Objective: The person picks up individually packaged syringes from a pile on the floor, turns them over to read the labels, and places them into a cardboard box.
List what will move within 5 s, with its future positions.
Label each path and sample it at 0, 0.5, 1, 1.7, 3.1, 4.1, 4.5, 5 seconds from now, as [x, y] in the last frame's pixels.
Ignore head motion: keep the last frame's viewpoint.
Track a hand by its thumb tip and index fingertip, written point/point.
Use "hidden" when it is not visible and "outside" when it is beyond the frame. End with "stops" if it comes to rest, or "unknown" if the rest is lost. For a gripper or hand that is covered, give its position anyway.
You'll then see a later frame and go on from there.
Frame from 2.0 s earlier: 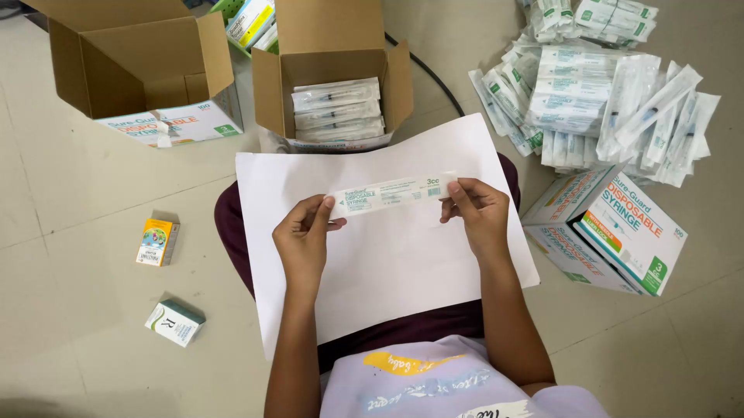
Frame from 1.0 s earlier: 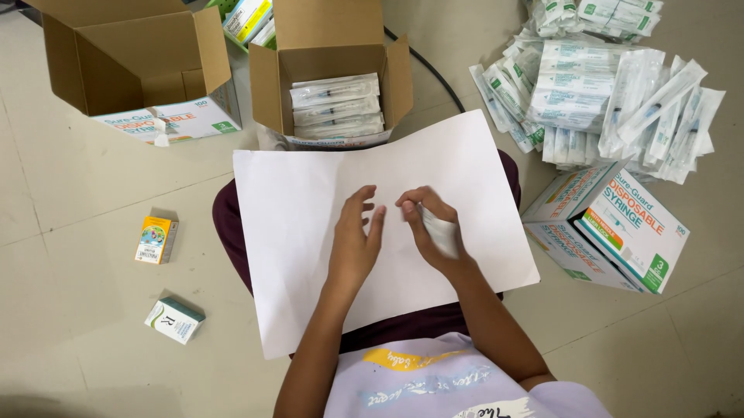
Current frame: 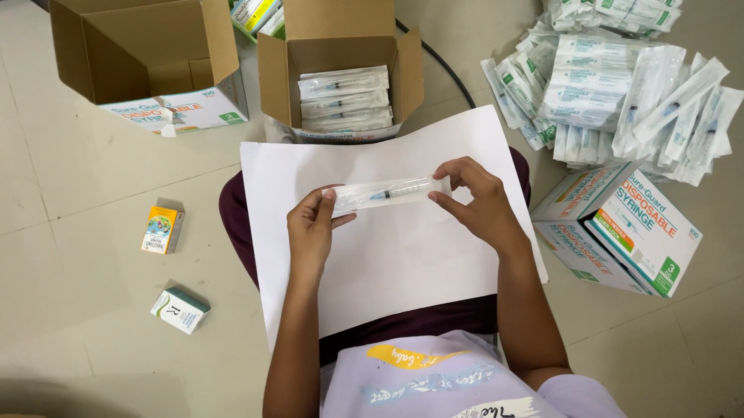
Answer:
packaged syringe: [389, 194] [362, 166] [346, 88] [358, 83] stops
packaged syringe: [679, 102] [679, 102] [679, 102] [679, 102] [743, 124] [512, 182] [433, 250] [435, 224]
left hand: [331, 190]/[345, 188] [307, 163]/[306, 161] [303, 98]/[301, 94] [332, 79]/[329, 76] [629, 180]/[661, 135] [452, 218]/[450, 203] [373, 209]/[377, 196] [350, 214]/[359, 204]
right hand: [429, 196]/[437, 178] [413, 164]/[419, 157] [386, 88]/[385, 87] [384, 97]/[384, 84] [649, 146]/[649, 161] [478, 185]/[478, 174] [432, 234]/[423, 227] [471, 205]/[476, 185]

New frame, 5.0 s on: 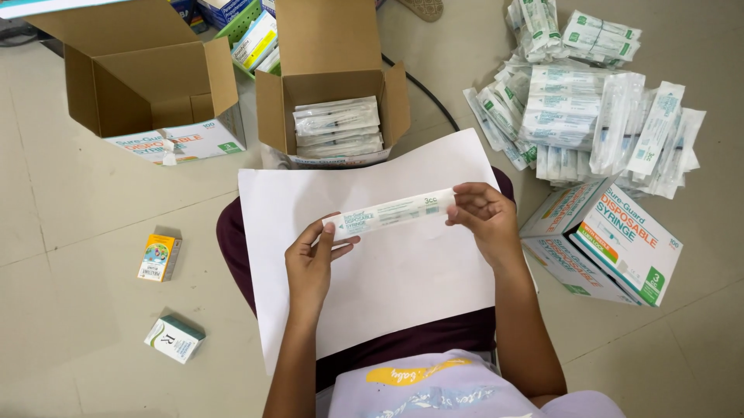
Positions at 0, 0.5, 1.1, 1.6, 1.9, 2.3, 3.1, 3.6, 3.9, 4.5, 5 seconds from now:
packaged syringe: [391, 214] [389, 202] [380, 209] [389, 205] [408, 200] [348, 195] [340, 124] [347, 126] [347, 128] hidden hidden
packaged syringe: [654, 128] [654, 128] [654, 128] [654, 128] [654, 128] [654, 128] [654, 128] [654, 128] [654, 128] [679, 173] [670, 181]
left hand: [330, 224]/[340, 216] [329, 215]/[328, 206] [324, 220]/[325, 215] [333, 219]/[333, 214] [358, 228]/[353, 213] [377, 229]/[378, 221] [345, 143]/[339, 147] [340, 148]/[338, 134] [339, 149]/[335, 138] [511, 143]/[516, 130] [630, 208]/[626, 201]
right hand: [448, 211]/[452, 192] [454, 200]/[454, 192] [440, 204]/[440, 202] [448, 203]/[448, 200] [435, 212]/[432, 196] [377, 220]/[385, 204] [363, 126]/[360, 128] [360, 127]/[354, 127] [360, 138]/[364, 125] [638, 199]/[648, 201] [656, 212]/[661, 216]

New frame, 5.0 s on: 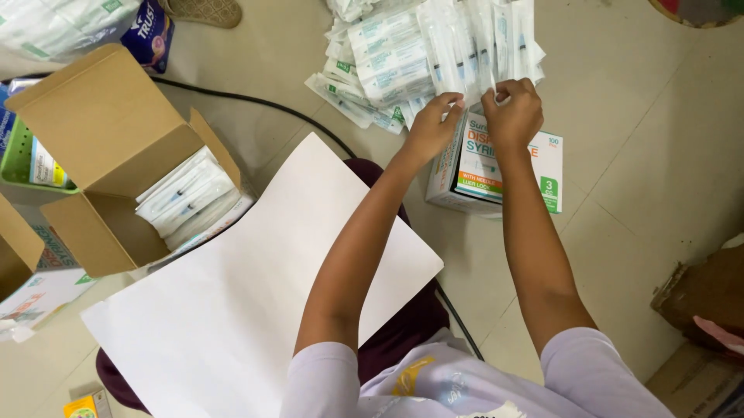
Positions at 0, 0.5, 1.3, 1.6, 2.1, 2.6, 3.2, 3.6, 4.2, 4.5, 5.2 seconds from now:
packaged syringe: [486, 56] [427, 100] [260, 260] [257, 281] [194, 300] [191, 303] [176, 309] [178, 308] [183, 304] [235, 288] [108, 238]
left hand: [464, 103]/[463, 96] [412, 94]/[416, 80] [262, 234]/[292, 206] [291, 263]/[296, 252] [235, 281]/[237, 272] [189, 317]/[192, 310] [179, 324]/[183, 320] [184, 324]/[188, 327] [192, 321]/[193, 326] [243, 300]/[244, 299] [168, 288]/[158, 276]
right hand: [491, 91]/[497, 93] [468, 143]/[467, 141] [306, 181]/[310, 178] [252, 221]/[246, 204] [288, 236]/[282, 233] [293, 239]/[291, 227] [289, 233]/[290, 221] [291, 227]/[288, 219] [297, 225]/[287, 213] [285, 250]/[267, 248] [171, 208]/[154, 196]

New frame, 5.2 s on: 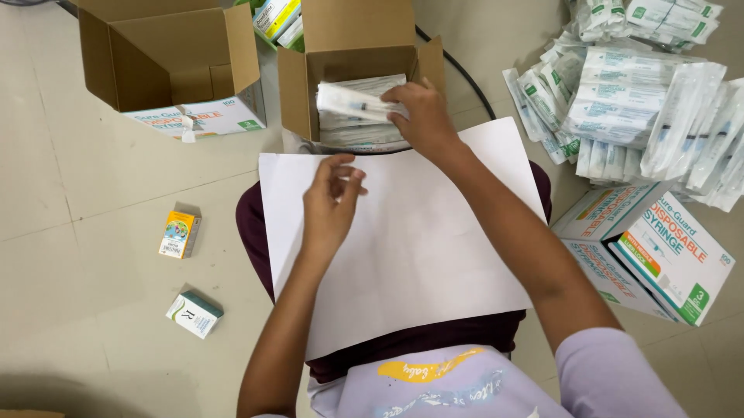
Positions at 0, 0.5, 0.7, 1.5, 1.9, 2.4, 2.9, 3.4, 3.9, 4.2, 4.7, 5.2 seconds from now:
packaged syringe: [362, 103] [364, 109] [368, 127] hidden hidden hidden hidden hidden hidden hidden hidden hidden
packaged syringe: hidden hidden hidden outside outside outside outside outside outside outside [683, 145] [483, 188]
left hand: [360, 174]/[353, 159] [365, 127]/[361, 131] [370, 147]/[364, 146] [534, 109]/[532, 104] [639, 190]/[640, 180] [657, 207]/[657, 194] [652, 203]/[650, 183] [653, 196]/[650, 183] [643, 194]/[641, 182] [642, 191]/[641, 179] [629, 157]/[631, 156] [466, 175]/[474, 156]
right hand: [387, 113]/[385, 95] [381, 119]/[379, 125] [380, 140]/[378, 140] [518, 159]/[518, 148] [725, 192]/[739, 193] [722, 198]/[734, 203] [719, 185]/[730, 198] [722, 173]/outside [731, 163]/[739, 170] [725, 170]/[731, 175] [665, 172]/[663, 175] [522, 169]/[530, 137]

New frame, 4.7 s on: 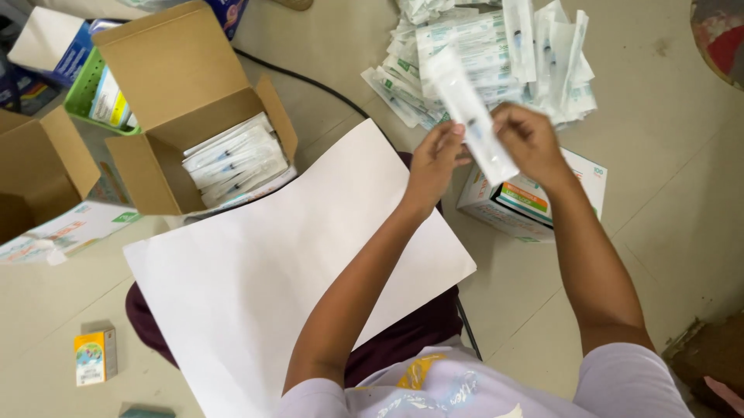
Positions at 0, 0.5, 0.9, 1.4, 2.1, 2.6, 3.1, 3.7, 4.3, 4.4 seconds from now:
packaged syringe: [472, 116] [305, 242] [243, 285] [280, 292] [252, 267] [249, 264] [247, 266] [280, 265] [165, 192] [180, 205]
left hand: [458, 130]/[465, 124] [323, 212]/[328, 187] [257, 252]/[295, 228] [323, 269]/[322, 250] [236, 266]/[239, 249] [223, 273]/[236, 259] [223, 274]/[232, 261] [311, 252]/[325, 248] [186, 217]/[197, 209] [167, 198]/[164, 193]
right hand: [494, 129]/[493, 132] [359, 192]/[354, 158] [326, 205]/[323, 182] [305, 232]/[294, 197] [337, 216]/[336, 207] [350, 203]/[342, 202] [348, 204]/[342, 205] [320, 252]/[312, 233] [233, 165]/[231, 158] [256, 178]/[247, 172]

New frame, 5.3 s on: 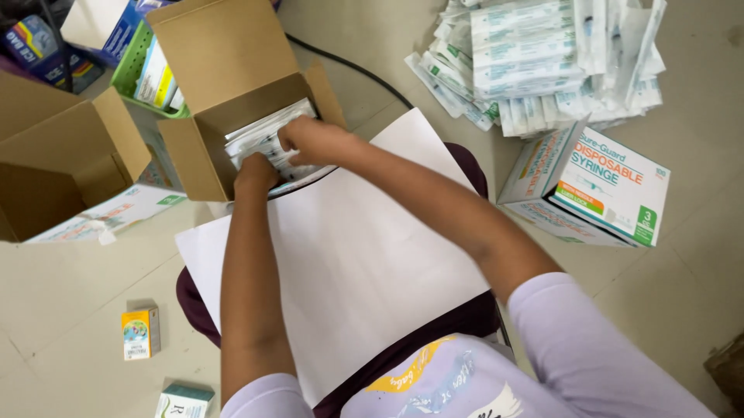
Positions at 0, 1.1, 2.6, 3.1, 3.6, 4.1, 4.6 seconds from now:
bunch of packaged syringes: [634, 52] [687, 69] [408, 280] [374, 260] [375, 236] [362, 242] [355, 239]
left hand: [280, 178]/[266, 169] [559, 135]/[557, 121] [395, 222]/[403, 227] [352, 208]/[358, 204] [387, 239]/[376, 215] [366, 227]/[370, 219] [378, 237]/[348, 209]
right hand: [291, 163]/[289, 148] [726, 62]/[728, 54] [430, 212]/[425, 215] [404, 235]/[400, 229] [405, 214]/[408, 211] [421, 210]/[413, 213] [400, 248]/[399, 227]

